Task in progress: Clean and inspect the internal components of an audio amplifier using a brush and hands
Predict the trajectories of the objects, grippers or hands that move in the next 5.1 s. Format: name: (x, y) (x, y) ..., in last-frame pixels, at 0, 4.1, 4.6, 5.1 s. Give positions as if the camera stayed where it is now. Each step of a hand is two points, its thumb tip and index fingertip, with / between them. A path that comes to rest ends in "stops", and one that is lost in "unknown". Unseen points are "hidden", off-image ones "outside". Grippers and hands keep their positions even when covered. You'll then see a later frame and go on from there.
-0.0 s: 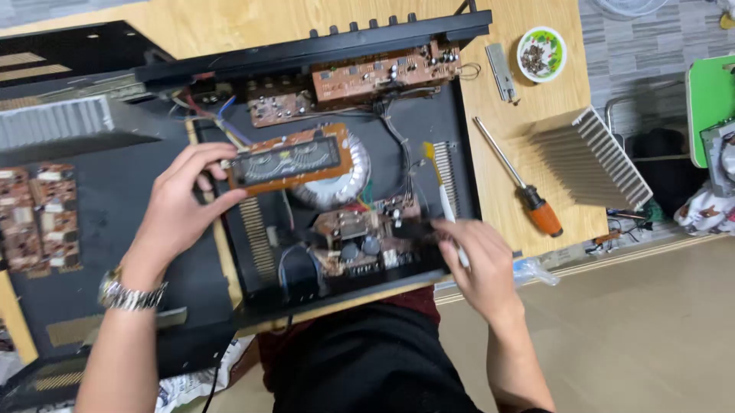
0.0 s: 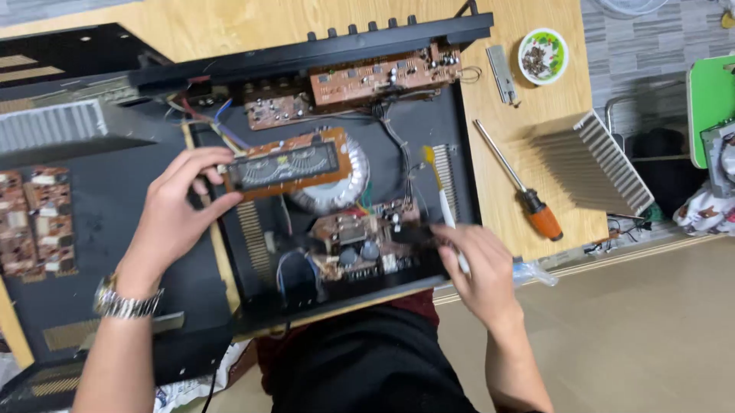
orange circuit board with glass display: (287, 164) hidden (287, 186) (282, 174)
white-handled brush with yellow bristles: (447, 210) hidden (454, 238) (451, 260)

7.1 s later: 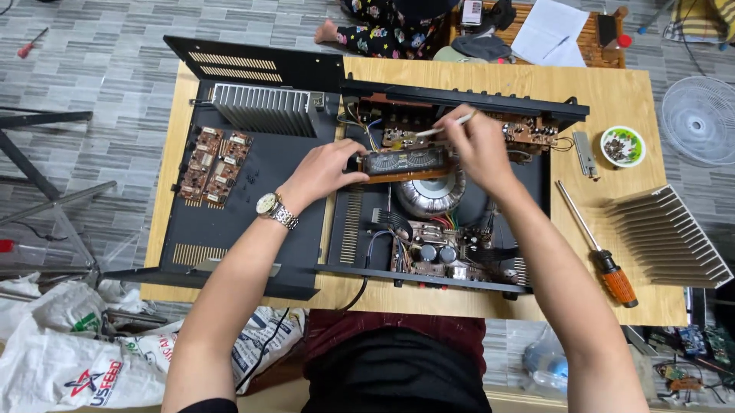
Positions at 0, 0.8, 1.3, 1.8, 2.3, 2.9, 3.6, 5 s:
white-handled brush with yellow bristles: (433, 131) (425, 137) (432, 133) (440, 132) (458, 121) (457, 125) (421, 142) (460, 130)
right hand: (445, 121)/(436, 126) (427, 133)/(423, 140) (439, 122)/(436, 129) (453, 118)/(445, 126) (478, 101)/(464, 113) (476, 104)/(462, 117) (444, 128)/(433, 137) (484, 96)/(467, 114)

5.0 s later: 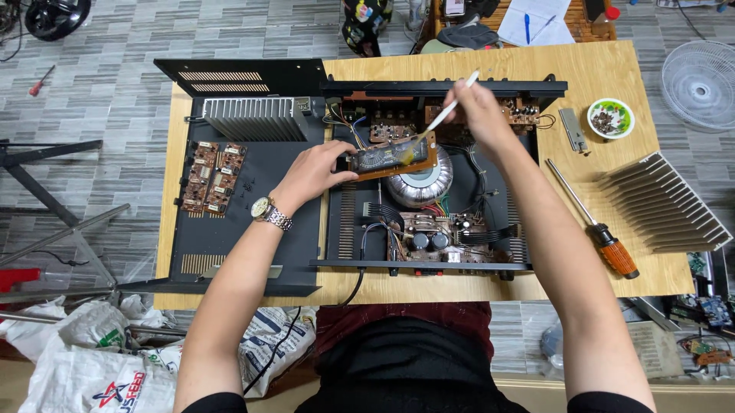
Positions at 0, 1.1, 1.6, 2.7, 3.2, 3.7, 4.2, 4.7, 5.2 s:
white-handled brush with yellow bristles: (441, 116) (472, 98) (479, 91) (450, 194) (444, 183) (453, 196) (453, 193) (441, 208) (416, 171)
right hand: (459, 80)/(446, 100) (498, 58)/(482, 85) (502, 52)/(492, 78) (450, 209)/(450, 188) (454, 202)/(441, 172) (465, 229)/(452, 197) (461, 220)/(449, 188) (448, 241)/(434, 224) (436, 176)/(431, 172)

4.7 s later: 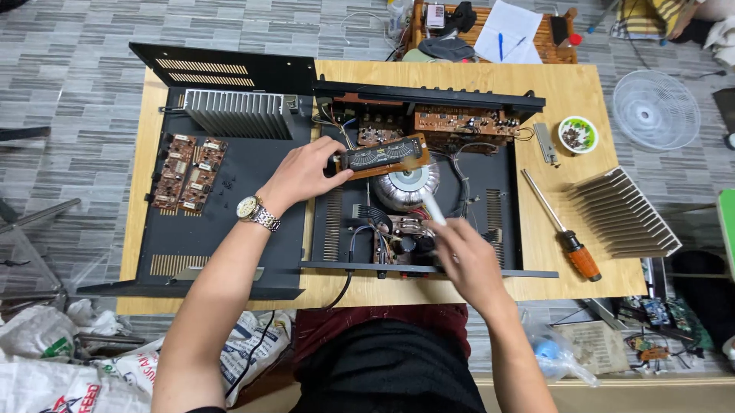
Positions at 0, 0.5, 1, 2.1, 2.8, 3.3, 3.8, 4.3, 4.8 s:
white-handled brush with yellow bristles: (434, 210) (409, 173) (396, 168) (441, 153) (438, 153) (435, 154) (428, 158) (429, 122) (404, 136)
right hand: (439, 243)/(427, 226) (429, 179)/(424, 175) (416, 166)/(419, 160) (461, 140)/(474, 149) (462, 138)/(469, 149) (457, 141)/(466, 148) (441, 145)/(455, 151) (449, 117)/(469, 129) (421, 123)/(431, 136)

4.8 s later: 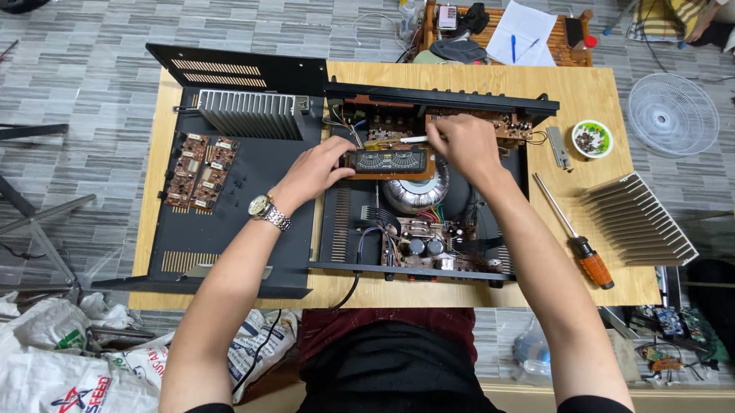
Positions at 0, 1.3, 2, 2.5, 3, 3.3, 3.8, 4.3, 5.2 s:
white-handled brush with yellow bristles: (413, 139) (462, 130) (449, 133) (464, 128) (440, 134) (437, 134) (419, 135) (388, 146) (388, 148)
left hand: (351, 172)/(354, 149) (354, 170)/(355, 148) (352, 170)/(357, 148) (351, 174)/(355, 151) (353, 173)/(356, 150) (355, 170)/(356, 148) (352, 169)/(351, 137) (353, 171)/(349, 135) (344, 146)/(352, 141)
right hand: (431, 127)/(441, 139) (497, 110)/(501, 118) (473, 115)/(485, 122) (496, 110)/(496, 121) (465, 118)/(471, 125) (458, 121)/(467, 127) (442, 123)/(453, 129) (405, 143)/(413, 142) (407, 146)/(415, 145)

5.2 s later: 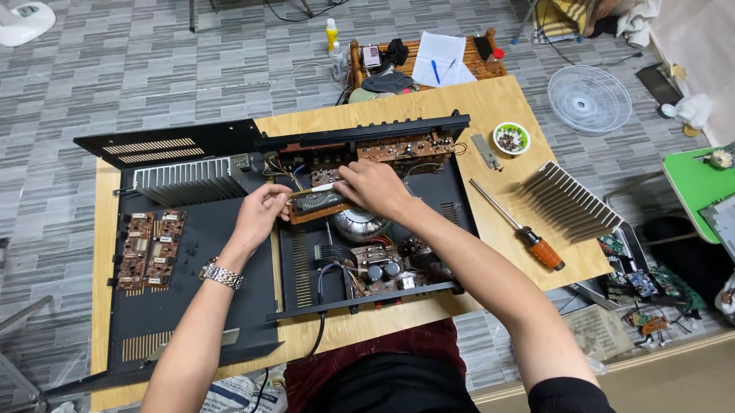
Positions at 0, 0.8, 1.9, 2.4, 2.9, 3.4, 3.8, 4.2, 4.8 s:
white-handled brush with yellow bristles: (322, 188) (325, 189) (261, 226) (269, 229) (268, 229) (285, 249) (322, 271) (285, 232) (300, 211)
left hand: (283, 195)/(290, 189) (285, 195)/(288, 189) (260, 186)/(260, 180) (283, 194)/(281, 214) (286, 203)/(282, 224) (316, 237)/(317, 245) (346, 269)/(346, 251) (310, 231)/(313, 225) (325, 204)/(314, 203)
right hand: (338, 183)/(346, 180) (336, 209)/(344, 182) (337, 207)/(348, 181) (333, 205)/(344, 182) (331, 203)/(345, 183) (333, 206)/(340, 182) (334, 203)/(337, 182) (352, 207)/(341, 182) (354, 208)/(340, 182)

